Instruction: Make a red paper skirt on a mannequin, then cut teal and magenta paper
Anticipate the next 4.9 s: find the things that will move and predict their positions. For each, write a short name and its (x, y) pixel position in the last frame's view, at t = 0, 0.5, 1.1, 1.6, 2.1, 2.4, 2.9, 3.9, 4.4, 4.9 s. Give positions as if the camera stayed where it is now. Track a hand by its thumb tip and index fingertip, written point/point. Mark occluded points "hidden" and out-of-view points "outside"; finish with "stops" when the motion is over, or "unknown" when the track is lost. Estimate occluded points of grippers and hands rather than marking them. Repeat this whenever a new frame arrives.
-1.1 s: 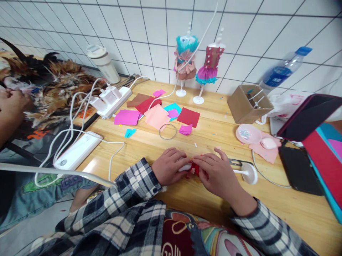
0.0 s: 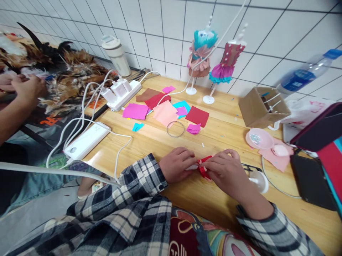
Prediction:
white mannequin with red paper skirt: (205, 168) (205, 171) (206, 169) (206, 170) (206, 169) (208, 173) (209, 158) (215, 150) (226, 160) (208, 146)
left hand: (195, 170)/(198, 162) (194, 171)/(198, 163) (194, 171)/(199, 163) (194, 171)/(198, 164) (194, 169)/(198, 168) (194, 170)/(198, 169) (184, 160)/(199, 164) (202, 138)/(196, 119) (216, 146)/(211, 119) (206, 132)/(193, 114)
right hand: (207, 166)/(202, 169) (210, 162)/(203, 165) (205, 162)/(204, 164) (206, 163)/(203, 164) (203, 164)/(201, 156) (201, 162)/(197, 157) (209, 170)/(208, 152) (221, 164)/(209, 153) (237, 158)/(225, 204) (210, 164)/(200, 171)

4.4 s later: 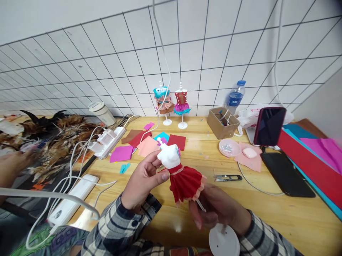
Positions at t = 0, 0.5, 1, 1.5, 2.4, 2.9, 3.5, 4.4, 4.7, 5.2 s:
white mannequin with red paper skirt: (185, 183) (178, 172) (182, 178) (184, 179) (190, 174) (187, 181) (185, 183) (187, 183) stops
black metal thread snips: (228, 178) (228, 178) (228, 178) (239, 178) (228, 178) (210, 168) (187, 178) stops
left hand: (169, 175)/(169, 152) (170, 162)/(161, 149) (172, 172)/(166, 165) (175, 175)/(171, 165) (179, 171)/(184, 164) (177, 174)/(178, 174) (175, 178)/(178, 177) stops
right hand: (197, 177)/(197, 226) (182, 189)/(181, 198) (184, 194)/(186, 207) (212, 176)/(210, 176) (231, 178)/(229, 179) (220, 172)/(219, 170) (189, 182)/(191, 179) (186, 177)/(191, 179) stops

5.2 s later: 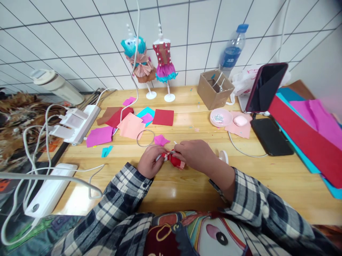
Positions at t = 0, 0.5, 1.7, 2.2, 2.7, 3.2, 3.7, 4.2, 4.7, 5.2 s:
black metal thread snips: (174, 153) (174, 153) (176, 154) (176, 153) (177, 153) (177, 154) (177, 154) (177, 154) (177, 155) (185, 152)
left hand: (164, 155)/(168, 155) (164, 155)/(167, 155) (165, 154)/(167, 154) (166, 154)/(166, 154) (166, 154)/(167, 154) (167, 154)/(167, 155) (167, 155)/(167, 155) (167, 155)/(168, 155) (167, 154)/(168, 155) (159, 150)/(159, 150)

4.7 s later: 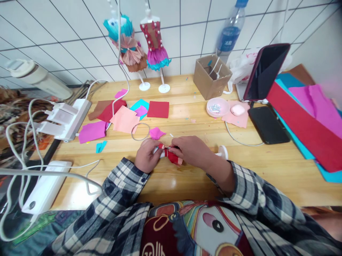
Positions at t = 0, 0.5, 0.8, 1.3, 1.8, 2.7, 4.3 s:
white mannequin with red paper skirt: (173, 156) (176, 153) (176, 153) (176, 153) (176, 153) (175, 153) (159, 134)
black metal thread snips: (172, 147) (180, 145) (213, 136) (219, 131) stops
small red and peach paper offcut: hidden (152, 142) (128, 132) (142, 133) (158, 138) hidden (192, 112)
left hand: (162, 147)/(163, 148) (154, 144)/(154, 143) (128, 135)/(128, 133) (142, 133)/(143, 135) (157, 143)/(158, 139) (156, 153)/(151, 137) unknown
right hand: (171, 149)/(176, 150) (176, 148)/(177, 143) (214, 138)/(211, 133) (218, 132)/(212, 129) (204, 134)/(199, 133) (181, 147)/(181, 148) (165, 155)/(165, 163)

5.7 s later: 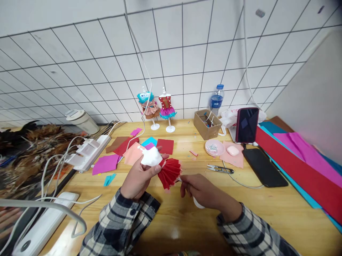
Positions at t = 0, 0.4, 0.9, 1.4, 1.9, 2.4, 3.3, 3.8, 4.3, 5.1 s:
white mannequin with red paper skirt: (169, 172) (164, 163) (167, 167) (169, 168) (172, 181) (172, 183) (173, 193) (174, 195) (174, 196) (173, 198)
left hand: (161, 165)/(160, 149) (155, 170)/(142, 154) (159, 178)/(146, 166) (159, 183)/(151, 175) (154, 198)/(162, 197) (153, 198)/(161, 196) (154, 207)/(157, 199) (155, 206)/(162, 197) (155, 206)/(164, 195) (156, 220)/(165, 209)
right hand: (186, 185)/(180, 193) (184, 170)/(179, 158) (176, 174)/(178, 171) (179, 179)/(181, 177) (187, 173)/(180, 169) (182, 183)/(181, 179) (182, 189)/(180, 183) (181, 189)/(179, 190) (179, 196)/(175, 189) (183, 197)/(181, 190)

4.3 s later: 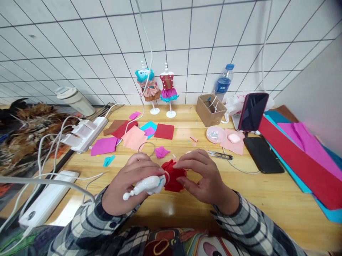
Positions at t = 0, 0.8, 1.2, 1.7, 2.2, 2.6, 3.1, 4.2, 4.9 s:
white mannequin with red paper skirt: (174, 176) (173, 178) (172, 179) (172, 178) (170, 168) (170, 173) (174, 163) (170, 152) (170, 152)
thin roll of tape: (146, 149) (146, 149) (146, 149) (146, 149) (146, 149) (146, 149) (147, 149) (136, 151) (154, 155)
left hand: (154, 185)/(163, 175) (155, 197)/(165, 187) (154, 197)/(164, 189) (152, 192)/(162, 183) (149, 195)/(153, 207) (147, 187)/(142, 183) (142, 160)/(144, 152) (137, 163)/(138, 162) (160, 173)/(164, 169)
right hand: (178, 177)/(175, 170) (183, 178)/(181, 172) (184, 174)/(182, 171) (186, 172)/(184, 172) (194, 174)/(188, 176) (196, 170)/(190, 156) (201, 161)/(192, 158) (189, 158)/(184, 147) (161, 168)/(162, 166)

